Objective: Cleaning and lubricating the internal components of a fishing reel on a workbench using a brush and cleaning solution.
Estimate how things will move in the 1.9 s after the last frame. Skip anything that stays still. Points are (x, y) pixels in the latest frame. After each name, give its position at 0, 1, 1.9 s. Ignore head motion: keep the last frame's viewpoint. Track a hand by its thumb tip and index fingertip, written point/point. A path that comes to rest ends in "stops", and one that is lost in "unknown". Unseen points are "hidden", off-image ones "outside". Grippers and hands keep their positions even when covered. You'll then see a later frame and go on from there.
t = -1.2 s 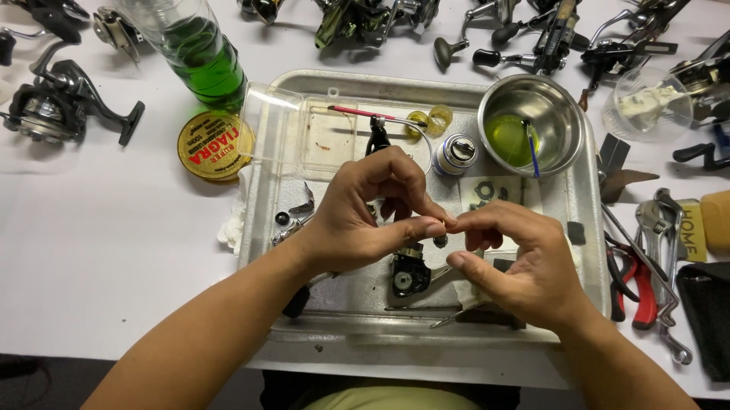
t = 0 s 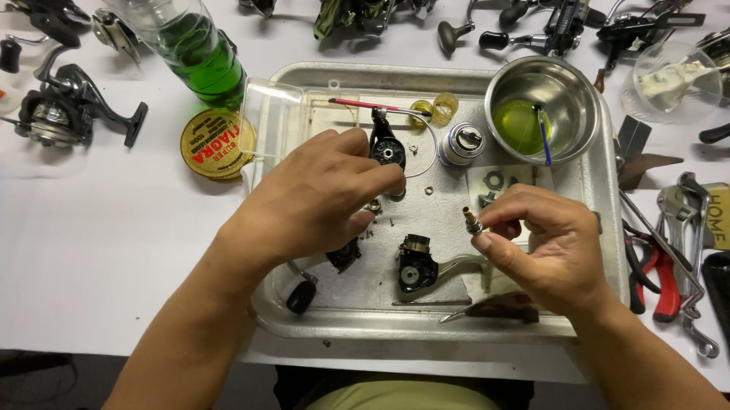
brass pinion gear shaft: (471, 221) (466, 227) (436, 241)
small metal ball bearing: (397, 195) hidden (411, 229)
left hand: (359, 212)/(389, 191) (359, 195)/(382, 204) (405, 232)/(415, 215)
right hand: (476, 236)/(481, 231) (476, 239)/(477, 231) (449, 249)/(450, 245)

